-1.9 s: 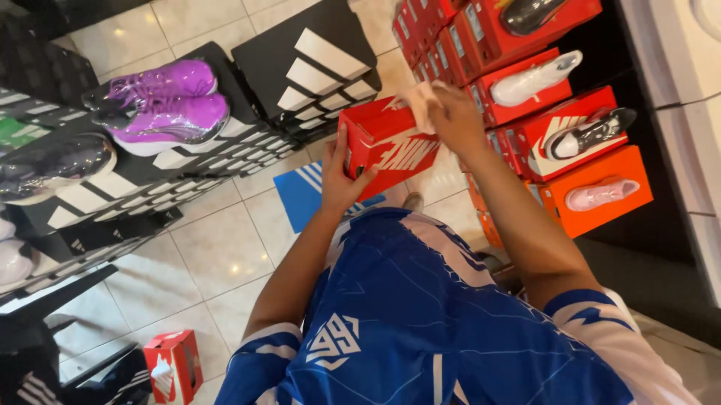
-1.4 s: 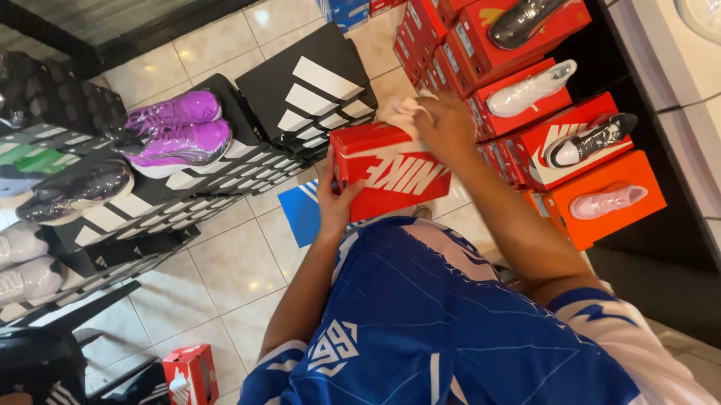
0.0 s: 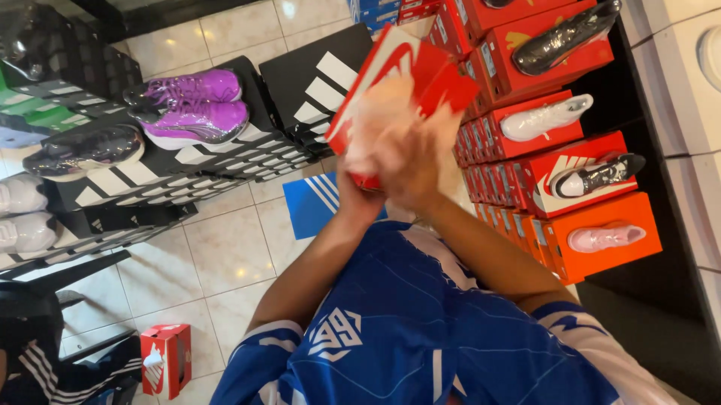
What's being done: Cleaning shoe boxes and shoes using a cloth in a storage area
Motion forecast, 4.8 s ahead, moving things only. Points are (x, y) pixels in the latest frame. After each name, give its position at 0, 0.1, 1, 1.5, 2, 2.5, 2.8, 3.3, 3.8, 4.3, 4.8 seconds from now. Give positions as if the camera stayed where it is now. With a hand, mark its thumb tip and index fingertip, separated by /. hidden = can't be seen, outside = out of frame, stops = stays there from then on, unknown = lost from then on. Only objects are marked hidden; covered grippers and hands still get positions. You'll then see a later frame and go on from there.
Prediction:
red Nike shoe box: (403, 96) (406, 96) (327, 185) (327, 197) (333, 218) (332, 219) (327, 205) (337, 199) (359, 204) (493, 185) (579, 211)
pale pink cloth: (385, 121) (359, 163) (381, 186) (370, 173) (314, 220) (316, 232) (387, 181) (387, 218) (406, 224) (485, 251) (578, 266)
left hand: (335, 148)/(367, 143) (336, 141)/(366, 138) (306, 191)/(293, 182) (305, 207)/(297, 194) (309, 249)/(295, 247) (307, 248)/(295, 247) (313, 223)/(300, 213) (314, 195)/(301, 190) (333, 188)/(328, 181) (458, 182)/(440, 170) (555, 207)/(550, 188)
right hand: (401, 165)/(393, 153) (376, 195)/(359, 186) (388, 185)/(382, 179) (381, 168)/(384, 164) (315, 240)/(310, 244) (329, 237)/(320, 237) (405, 181)/(403, 174) (378, 215)/(390, 209) (390, 218)/(397, 214) (497, 230)/(498, 214) (606, 228)/(617, 253)

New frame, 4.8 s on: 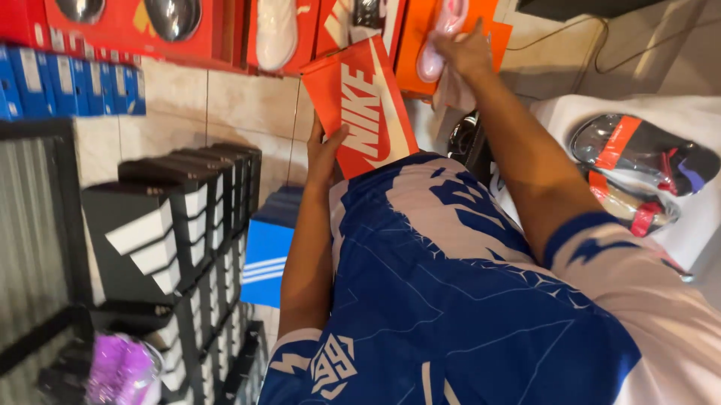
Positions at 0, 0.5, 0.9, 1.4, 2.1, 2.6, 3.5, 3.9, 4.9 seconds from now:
red Nike shoe box: (360, 109) (395, 71) (432, 32) (430, 16) (454, 9) (454, 9) hidden hidden hidden
pale pink cloth: (454, 90) (466, 115) hidden hidden (445, 80) (296, 222) (264, 252) (245, 266) (272, 239)
small pink shoe: (442, 39) (475, 62) (490, 40) (446, 6) (463, 8) (463, 8) hidden hidden hidden
left hand: (346, 126)/(330, 102) (371, 77)/(368, 58) (412, 37)/(402, 15) (411, 31)/(405, 5) (394, 105)/(393, 86) (290, 221)/(293, 219) (274, 294)/(279, 293) (265, 292)/(271, 294) (266, 288)/(271, 295)
right hand: (428, 35)/(474, 25) (458, 68)/(475, 76) (462, 67)/(493, 56) (427, 28)/(460, 18) (393, 111)/(387, 94) (299, 236)/(290, 195) (293, 271)/(284, 271) (248, 274)/(250, 266) (288, 251)/(282, 250)

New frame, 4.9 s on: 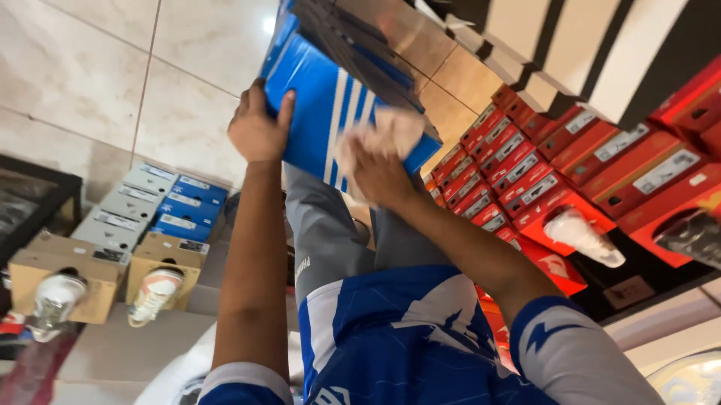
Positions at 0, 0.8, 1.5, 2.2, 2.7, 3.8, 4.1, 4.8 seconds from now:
pale pink cloth: (383, 141) (422, 145) (387, 218) (307, 30) (243, 129) (310, 181) (349, 173) (371, 113)
blue Adidas shoe box: (344, 118) (344, 118) (344, 118) (344, 118) (344, 118) (327, 123) (329, 124) (364, 108)
left hand: (292, 94)/(261, 81) (300, 91)/(269, 79) (296, 103)/(265, 71) (296, 37)/(300, 43) (261, 138)/(269, 130) (310, 185)/(304, 170) (342, 153)/(319, 134) (354, 131)/(337, 109)
right hand: (359, 164)/(357, 143) (422, 132)/(446, 130) (386, 207)/(390, 204) (345, 144)/(368, 94) (343, 144)/(366, 96) (366, 135)/(371, 94) (399, 248)/(397, 154) (485, 166)/(478, 94)

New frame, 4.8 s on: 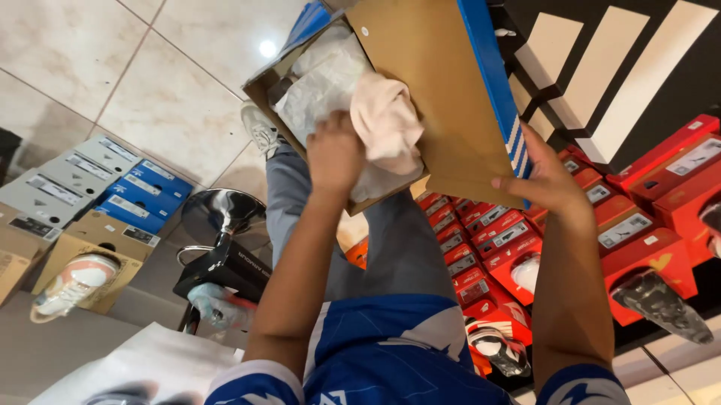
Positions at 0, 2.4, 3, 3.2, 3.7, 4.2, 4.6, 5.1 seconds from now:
pale pink cloth: (385, 121) (203, 203) (250, 114) (261, 173) outside outside outside outside
blue Adidas shoe box: (383, 113) (340, 104) (351, 112) (369, 147) (500, 324) outside outside outside
left hand: (365, 135)/(353, 111) (216, 151)/(210, 173) (291, 74)/(280, 48) (302, 140)/(291, 102) outside/(435, 368) outside/(655, 387) outside outside
right hand: (492, 186)/(498, 116) (326, 202)/(338, 160) (411, 162)/(418, 149) (428, 192)/(437, 180) outside/(549, 361) outside outside outside

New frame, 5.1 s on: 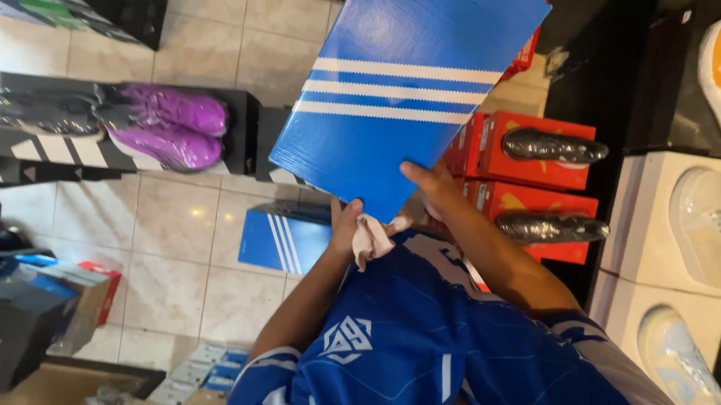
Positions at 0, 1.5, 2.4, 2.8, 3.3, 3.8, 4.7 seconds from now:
pale pink cloth: (372, 239) (340, 74) (375, 94) (372, 69) (416, 48) (317, 154) (251, 235)
blue Adidas shoe box: (406, 90) (355, 27) (377, 61) (367, 40) (367, 40) (367, 40) hidden
left hand: (366, 199)/(351, 188) (340, 50)/(335, 61) (359, 81)/(352, 82) (354, 56)/(355, 62) (387, 21)/(390, 21) (293, 156)/(295, 144) (255, 260)/(249, 259)
right hand: (409, 187)/(421, 150) (368, 65)/(375, 67) (390, 88)/(384, 92) (380, 78)/(377, 77) (414, 100)/(411, 94) (350, 183)/(346, 162) (265, 253)/(253, 248)

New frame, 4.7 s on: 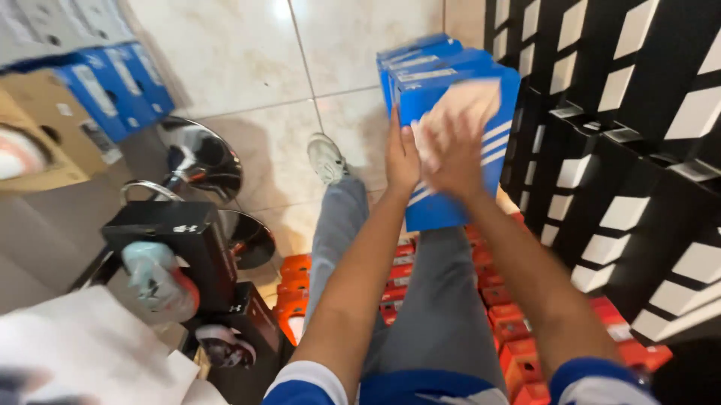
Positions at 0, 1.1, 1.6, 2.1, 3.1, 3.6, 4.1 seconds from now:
pale pink cloth: (462, 113) (457, 160) (443, 169) (433, 186) (455, 226) (405, 253) (433, 236)
left hand: (405, 129)/(395, 107) (398, 132)/(389, 113) (398, 128)/(393, 104) (400, 127)/(396, 104) (420, 123)/(395, 107) (411, 141)/(372, 119) (431, 219)/(428, 199)
right hand: (431, 151)/(432, 123) (438, 184)/(435, 163) (419, 201)/(419, 180) (406, 205)/(416, 184) (450, 220)/(455, 220) (419, 236)/(405, 239) (450, 203)/(430, 198)

